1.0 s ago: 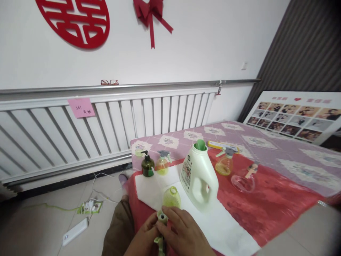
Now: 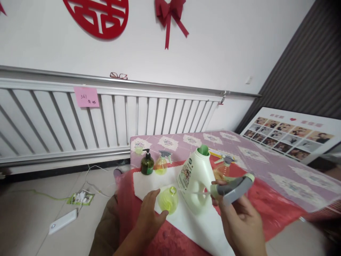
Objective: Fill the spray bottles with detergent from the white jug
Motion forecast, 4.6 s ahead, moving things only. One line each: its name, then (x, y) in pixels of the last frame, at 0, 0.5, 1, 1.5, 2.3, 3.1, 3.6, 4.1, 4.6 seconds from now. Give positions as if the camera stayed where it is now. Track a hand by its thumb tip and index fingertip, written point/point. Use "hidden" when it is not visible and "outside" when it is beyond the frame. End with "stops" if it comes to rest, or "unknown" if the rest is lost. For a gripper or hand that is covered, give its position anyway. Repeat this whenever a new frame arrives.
gray spray head with green trigger: (233, 189) (195, 167) (179, 182) (178, 185) (178, 186) stops
left hand: (163, 211)/(160, 191) (169, 214)/(162, 189) (170, 215)/(163, 191) (170, 215)/(163, 192) (169, 215)/(163, 192) (167, 210)/(162, 192) (167, 208)/(164, 193) (166, 207)/(162, 193) unknown
right hand: (215, 194)/(217, 185) (188, 174)/(187, 173) (175, 188)/(173, 182) (174, 191)/(171, 184) (171, 192)/(172, 188) (171, 193)/(173, 188) (167, 190)/(173, 190) (171, 193)/(171, 190) (166, 192)/(174, 187)

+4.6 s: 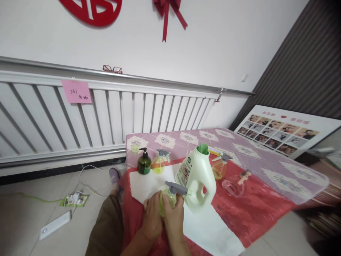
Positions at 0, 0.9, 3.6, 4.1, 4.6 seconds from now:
yellow-green ribbed spray bottle: (166, 203) (168, 203) (266, 210) (261, 207) (255, 204)
gray spray head with green trigger: (176, 188) (178, 186) (296, 206) (283, 199) (272, 193)
right hand: (165, 193)/(173, 187) (175, 190)/(170, 180) (265, 207)/(284, 206) unknown

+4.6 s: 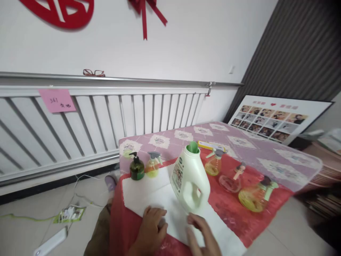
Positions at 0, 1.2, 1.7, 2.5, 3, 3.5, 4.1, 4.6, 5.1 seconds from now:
pale yellow spray bottle: (153, 169) (157, 186) (158, 205) (155, 211) (152, 211) (155, 208) (160, 207) stops
gray spray head with pale trigger: (155, 156) (165, 171) (162, 186) (160, 190) (158, 190) (158, 190) (178, 158) (137, 185) (135, 187)
left hand: (162, 225)/(167, 214) (151, 212)/(145, 194) (155, 212)/(149, 195) (156, 214)/(154, 198) (154, 213)/(152, 200) (155, 214)/(153, 197) (162, 220)/(152, 195) (163, 222)/(153, 195) (163, 223)/(153, 195)

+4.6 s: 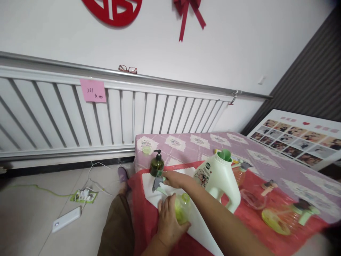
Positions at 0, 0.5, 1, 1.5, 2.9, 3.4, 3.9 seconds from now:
right hand: (160, 180)/(160, 178) (159, 176)/(157, 172) (245, 200)/(247, 195) (227, 195)/(226, 191) unknown

